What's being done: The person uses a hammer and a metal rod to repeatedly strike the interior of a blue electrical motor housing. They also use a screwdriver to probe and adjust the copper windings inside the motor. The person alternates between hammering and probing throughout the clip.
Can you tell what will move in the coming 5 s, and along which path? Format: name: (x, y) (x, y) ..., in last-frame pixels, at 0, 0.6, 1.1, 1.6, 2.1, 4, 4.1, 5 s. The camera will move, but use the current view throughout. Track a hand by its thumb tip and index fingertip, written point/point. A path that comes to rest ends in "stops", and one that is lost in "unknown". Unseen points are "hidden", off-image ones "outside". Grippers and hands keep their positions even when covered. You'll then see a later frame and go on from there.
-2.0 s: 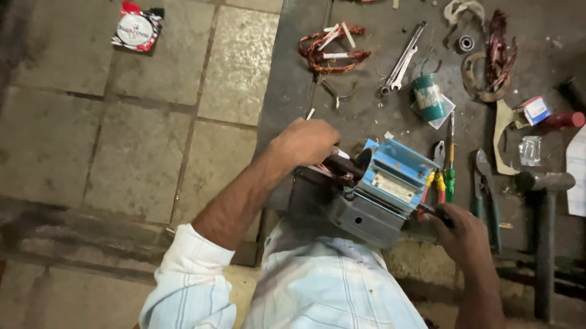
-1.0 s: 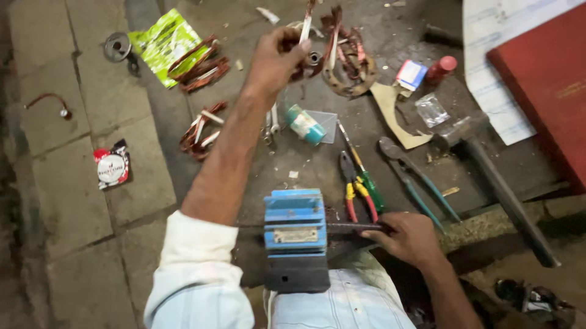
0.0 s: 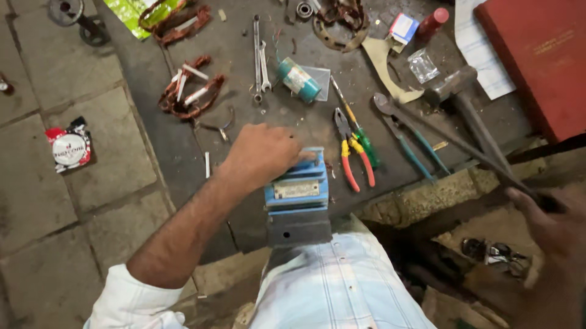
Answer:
blue motor housing: (298, 196) (279, 170) (275, 159) (268, 161) (268, 157) (251, 164) (255, 153) (250, 139)
ribbed metal rod: (472, 154) (399, 104) stops
green-handled screwdriver: (354, 123) (354, 123) (361, 124) (337, 211) (322, 211) (338, 144) (339, 146) (311, 181)
left hand: (307, 158)/(289, 150) (276, 195)/(246, 156) (275, 176)/(264, 133) (275, 156)/(254, 114) (282, 148)/(260, 110) (276, 127)/(266, 100) (274, 122)/(269, 105) (248, 127)/(236, 98)
right hand: (502, 196)/(522, 198) (382, 135)/(390, 120) (368, 139)/(372, 115) (354, 221)/(350, 206) (337, 223)/(333, 198) (354, 154)/(354, 142) (357, 158)/(358, 147) (325, 196)/(321, 178)

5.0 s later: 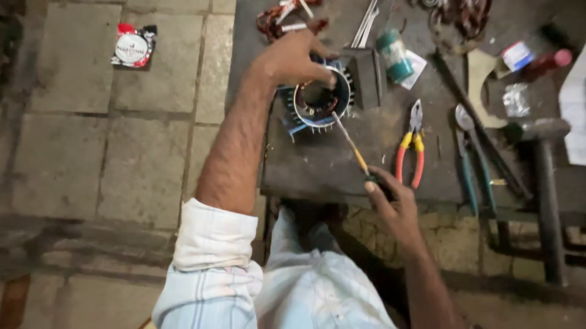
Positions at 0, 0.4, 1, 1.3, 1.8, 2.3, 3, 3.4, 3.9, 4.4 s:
blue motor housing: (328, 91) (327, 100) (328, 96) (327, 100) (328, 97) (341, 107) (329, 107) (331, 121) (324, 125) (299, 142)
green-handled screwdriver: (360, 160) (369, 156) (365, 152) (365, 153) (364, 143) (360, 158) (372, 169) (523, 165) (501, 146) (501, 146)
left hand: (328, 83)/(329, 53) (328, 92)/(332, 60) (326, 88)/(330, 58) (333, 96)/(336, 63) (327, 89)/(328, 59) (343, 112)/(350, 77) (338, 106)/(345, 67) (338, 153)/(356, 108) (286, 125)/(267, 95) (302, 106)/(332, 102)
right hand: (366, 181)/(368, 163) (381, 189)/(381, 162) (374, 175)/(377, 152) (377, 180)/(378, 158) (377, 171)/(380, 149) (371, 185)/(365, 162) (392, 217)/(380, 176) (517, 195)/(530, 173) (518, 182)/(538, 170) (535, 210)/(549, 198)

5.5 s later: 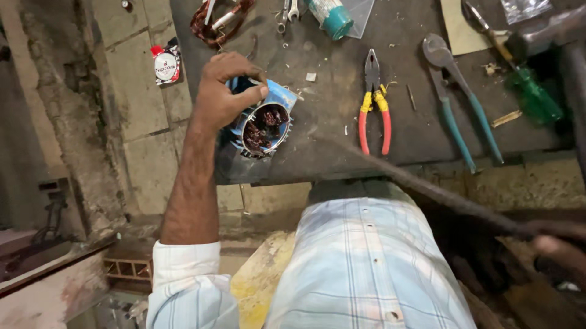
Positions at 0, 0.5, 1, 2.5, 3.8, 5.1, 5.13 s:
ribbed metal rod: (430, 190) (352, 179) (343, 179) (321, 163) (371, 143) (375, 126) (374, 126)
steel hammer: (570, 78) (570, 78) (570, 78) (570, 78) (570, 78) (536, 200) (477, 192)
left hand: (262, 92)/(258, 82) (274, 103)/(270, 92) (267, 100)/(263, 90) (263, 93)/(258, 84) (322, 144)/(320, 130) (317, 134)/(318, 115) (315, 134)/(317, 115)
right hand: (510, 227)/(511, 226) (421, 212)/(413, 221) (395, 226)/(394, 216) (376, 215)/(361, 191) (430, 142)/(422, 121) (470, 233)/(477, 234) (459, 236)/(466, 234)

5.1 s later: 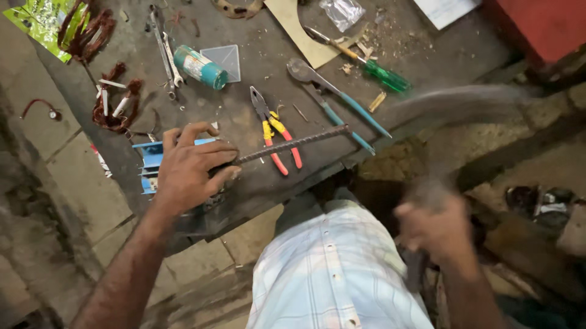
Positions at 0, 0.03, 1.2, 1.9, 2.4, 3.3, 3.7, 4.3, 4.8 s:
blue motor housing: (176, 178) (174, 178) (158, 184) (164, 184) (201, 159) (180, 191) (203, 184) (215, 160) (205, 164)
ribbed metal rod: (288, 145) (289, 146) (266, 151) (261, 143) (305, 120) (299, 130) (313, 127) (339, 124) (327, 128)
steel hammer: (440, 155) (396, 167) (489, 208) (351, 119) (390, 79) (372, 99) (405, 81) (441, 71) (534, 130)
left hand: (236, 173)/(231, 156) (235, 174)/(230, 156) (218, 179)/(221, 165) (210, 168)/(217, 154) (236, 150)/(238, 149) (183, 148)/(176, 127) (196, 129)/(193, 130) (295, 149)/(288, 132) (286, 151)/(280, 140)
right hand: (404, 205)/(411, 204) (396, 211)/(403, 207) (504, 177)/(505, 180) (339, 153)/(344, 135) (363, 101)/(377, 102) (348, 114)/(366, 103) (375, 106)/(392, 87) (400, 105)/(423, 82) (499, 152)/(502, 157)

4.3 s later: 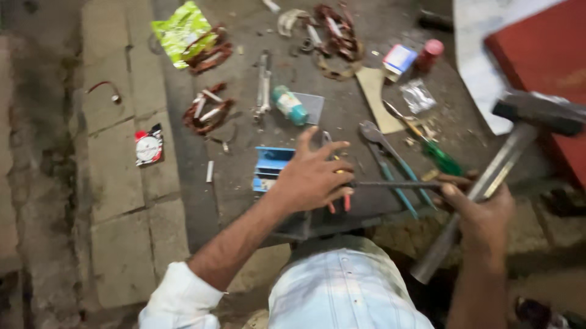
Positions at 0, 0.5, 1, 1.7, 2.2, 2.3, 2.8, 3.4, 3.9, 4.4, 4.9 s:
blue motor housing: (282, 183) (276, 183) (266, 180) (259, 187) (265, 183) (264, 182) (266, 178) (277, 182) (277, 178) (266, 180) (263, 176)
ribbed metal rod: (394, 185) (383, 185) (369, 190) (355, 191) (372, 184) (372, 185) (365, 183) (368, 183) (363, 186) (353, 183) (349, 178)
steel hammer: (494, 169) (565, 242) (451, 260) (456, 248) outside outside (551, 261) (507, 222) (461, 227) (517, 229) (519, 143)
left hand: (352, 194)/(349, 178) (344, 193)/(340, 183) (329, 194)/(331, 182) (317, 189)/(322, 181) (334, 192)/(332, 180) (332, 193)/(329, 181) (320, 182)/(319, 178) (332, 187)/(329, 177) (333, 174)/(331, 174) (321, 178)/(320, 177) (319, 177)/(316, 169)
right hand: (450, 185)/(473, 172) (530, 252)/(531, 258) (442, 294)/(444, 281) (446, 282)/(451, 275) (583, 283)/outside (579, 289)/outside (522, 269)/(542, 280) (484, 258)/(503, 264) (458, 269)/(457, 255) (489, 243)/(510, 242) (521, 175)/(544, 162)

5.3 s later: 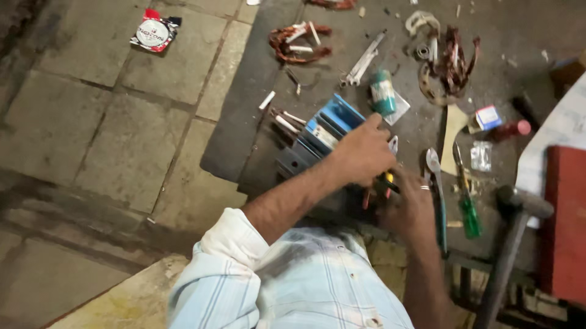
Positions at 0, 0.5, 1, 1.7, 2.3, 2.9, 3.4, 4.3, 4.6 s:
blue motor housing: (322, 142) (327, 147) (327, 147) (327, 147) (327, 147) (329, 142) (326, 148) (351, 118) (359, 108)
ribbed metal rod: (389, 185) (365, 174) (371, 181) (360, 196) (433, 259) (461, 208) (457, 179) (474, 193) (474, 193)
copper winding coil with white insulation: (287, 122) (288, 123) (266, 90) (450, 62) stops
left hand: (369, 177)/(374, 167) (273, 113)/(291, 100) (249, 80)/(253, 81) (438, 40)/(429, 28) (328, 90)/(323, 74) (342, 176)/(321, 117) (323, 149)/(305, 110) (349, 105)/(360, 97) (341, 124)/(358, 118)
right hand: (389, 197)/(395, 171) (367, 182)/(371, 181) (386, 206)/(386, 208) (362, 217)/(367, 214) (455, 305)/(465, 305) (475, 266)/(481, 275) (466, 235)/(482, 233) (403, 242)/(419, 231) (398, 235)/(414, 223)

